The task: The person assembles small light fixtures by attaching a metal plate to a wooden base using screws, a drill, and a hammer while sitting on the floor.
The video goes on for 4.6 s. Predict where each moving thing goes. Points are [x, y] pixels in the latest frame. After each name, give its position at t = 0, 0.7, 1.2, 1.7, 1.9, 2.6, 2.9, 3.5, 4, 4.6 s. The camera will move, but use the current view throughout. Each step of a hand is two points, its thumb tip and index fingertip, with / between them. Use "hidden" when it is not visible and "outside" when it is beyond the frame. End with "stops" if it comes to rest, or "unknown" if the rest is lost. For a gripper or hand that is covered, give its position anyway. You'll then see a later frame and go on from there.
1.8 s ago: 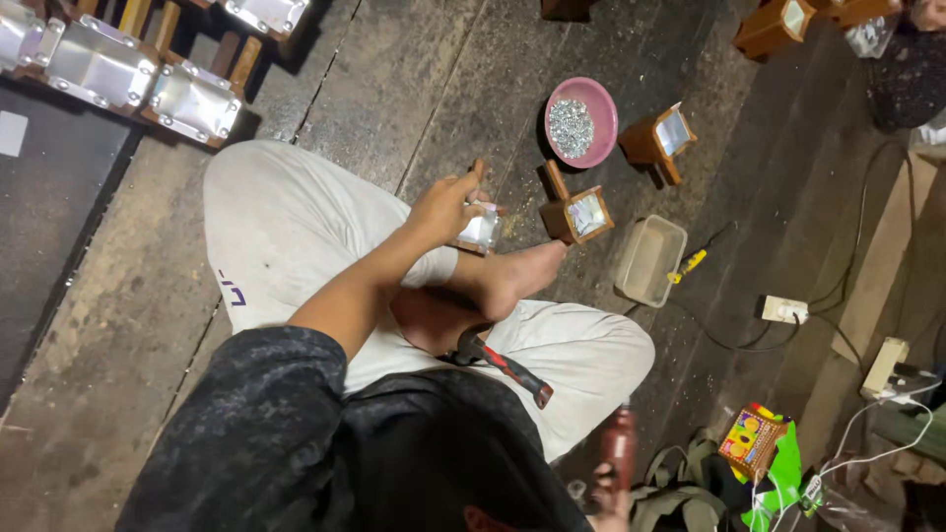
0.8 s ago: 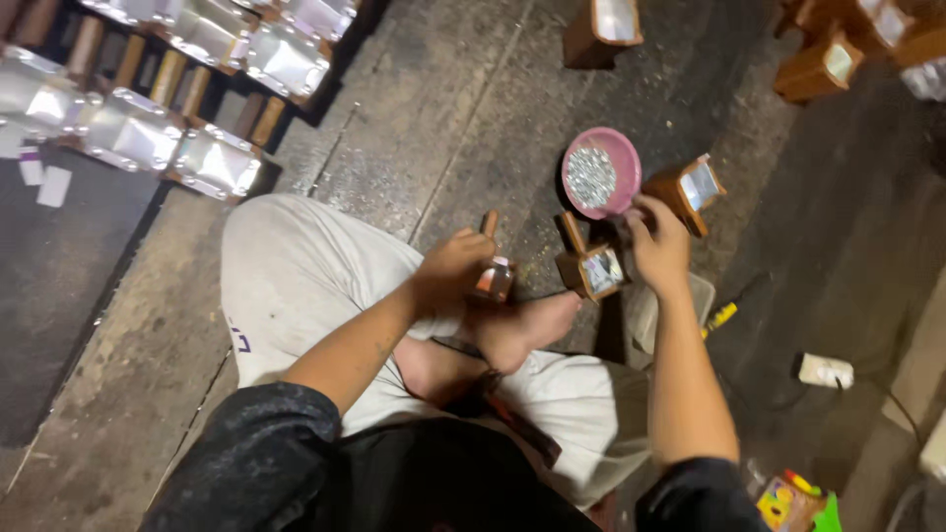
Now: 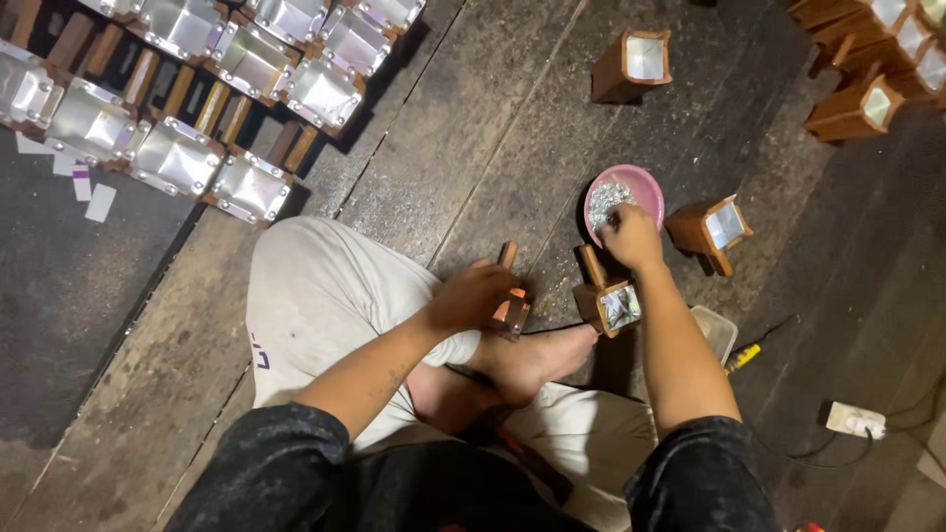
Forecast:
small silver screw: hidden hidden [539, 291] [516, 294] stops
left hand: [513, 322]/[515, 288] [517, 298]/[517, 287] [512, 298]/[503, 293] [512, 300]/[493, 293] stops
right hand: [605, 228]/[610, 222] [634, 219]/[644, 226] [544, 296]/[540, 295] [521, 301]/[520, 295] stops

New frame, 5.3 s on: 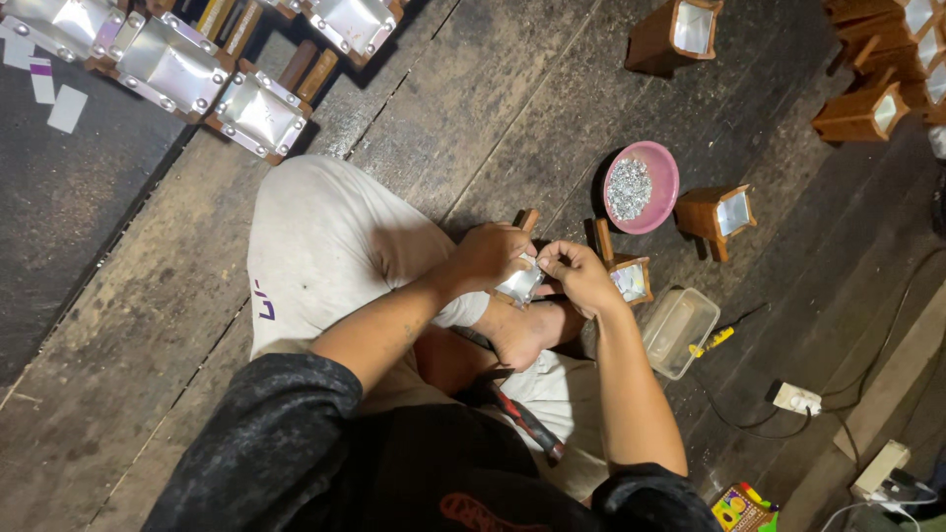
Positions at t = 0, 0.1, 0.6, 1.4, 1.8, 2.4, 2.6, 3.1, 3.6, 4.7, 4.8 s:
red and black claw hammer: [519, 414] [519, 414] [519, 414] [561, 401] [581, 326] [568, 323] [558, 311] [561, 312] [561, 309] [520, 419] [520, 419]
left hand: [528, 264]/[510, 257] [529, 263]/[511, 256] [528, 264]/[512, 256] [529, 265]/[535, 231] [530, 269]/[518, 255] stops
right hand: [534, 262]/[532, 262] [534, 261]/[533, 261] [535, 259]/[544, 253] [546, 406]/[552, 402] [559, 341]/[592, 312] [554, 333]/[577, 305] [549, 330]/[570, 298] [550, 334]/[567, 305] [554, 330]/[569, 303] [571, 358]/[570, 337] [625, 287]/[629, 277]

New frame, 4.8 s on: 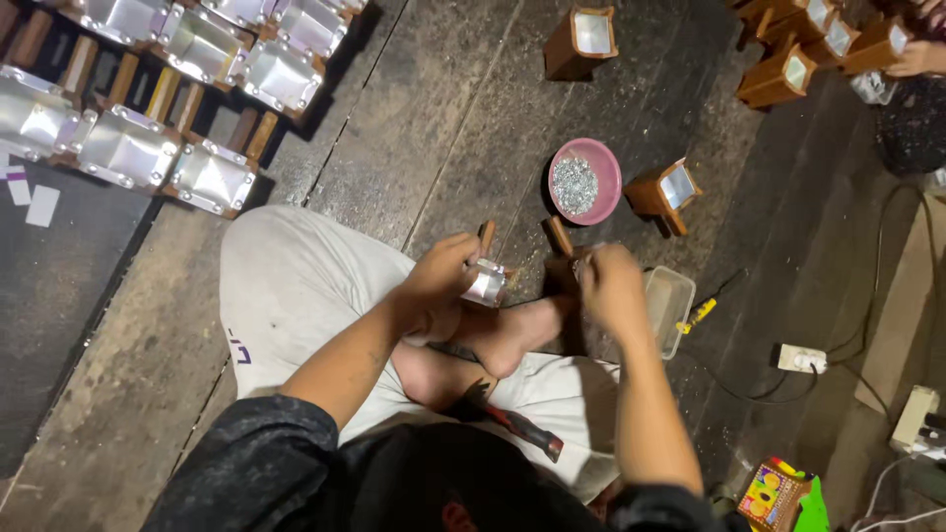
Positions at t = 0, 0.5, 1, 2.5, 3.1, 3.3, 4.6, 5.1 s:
red and black claw hammer: [510, 421] [510, 421] [510, 421] [510, 421] [521, 414] [559, 342] [518, 328] [566, 387]
small silver screw: hidden hidden [598, 190] [484, 260] hidden hidden hidden hidden
left hand: [478, 269]/[470, 262] [480, 261]/[471, 262] [481, 265]/[466, 265] [485, 266]/[465, 265] [470, 262]/[470, 263] [473, 264]/[466, 262] [480, 263]/[476, 259] [474, 265]/[497, 227]
right hand: [582, 270]/[584, 261] [576, 200]/[578, 193] [594, 190]/[596, 181] [478, 264]/[486, 252] [525, 435]/[523, 425] [541, 360]/[562, 337] [510, 335]/[522, 312] [550, 403]/[574, 374]

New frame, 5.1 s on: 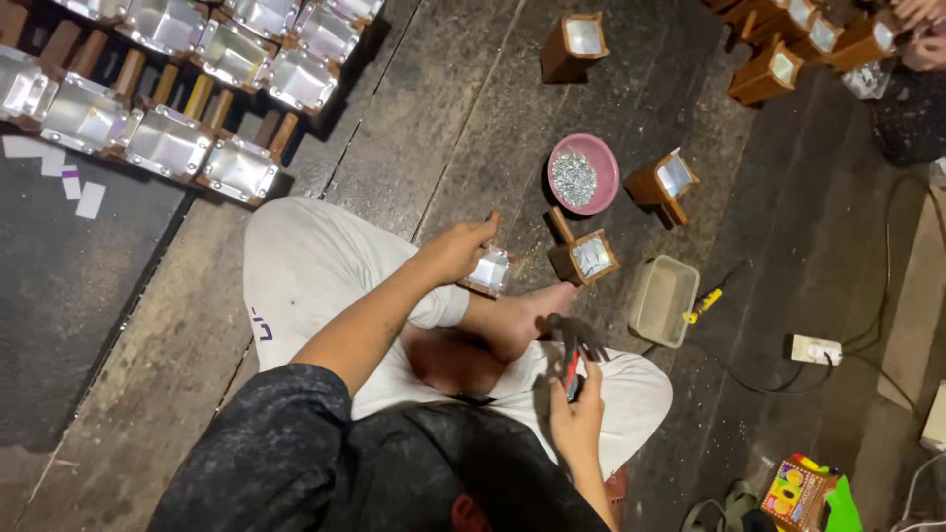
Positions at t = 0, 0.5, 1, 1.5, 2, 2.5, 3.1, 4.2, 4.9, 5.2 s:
red and black claw hammer: [572, 369] [561, 375] [550, 388] [521, 399] stops
small metal strip: hidden hidden hidden hidden hidden hidden hidden [615, 257] [611, 249] [537, 256]
left hand: [480, 253]/[501, 216] [470, 256]/[501, 225] [477, 252]/[506, 218] [513, 246]/[506, 232] [508, 257]/[514, 231] [485, 252]/[494, 243] [515, 272]/[505, 251] [485, 254]/[490, 241] stops
right hand: [556, 381]/[579, 354] [546, 389]/[568, 356] [542, 397]/[552, 373] [518, 405]/[514, 390] [597, 262]/[600, 249] [590, 262]/[597, 246] [589, 264]/[598, 256] [614, 261]/[622, 251] [616, 254]/[615, 252] [541, 262]/[544, 251]

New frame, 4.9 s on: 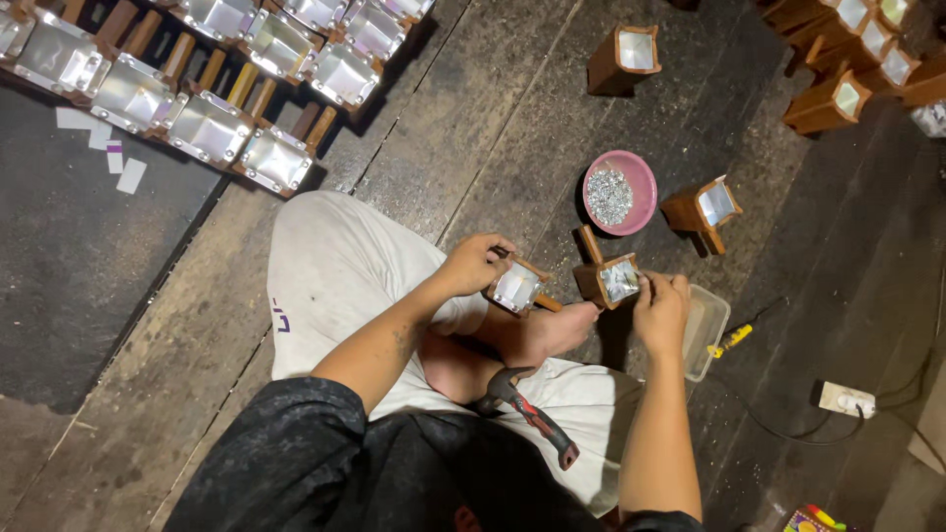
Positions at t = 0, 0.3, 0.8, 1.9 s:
small metal strip: [640, 273] [563, 274] [531, 269] [533, 270]
left hand: [509, 266]/[512, 252] [511, 270]/[514, 249] [521, 264]/[531, 248] [530, 272]/[543, 259]
right hand: [645, 279]/[644, 276] [566, 281]/[570, 269] [532, 271]/[534, 264] [540, 284]/[555, 265]

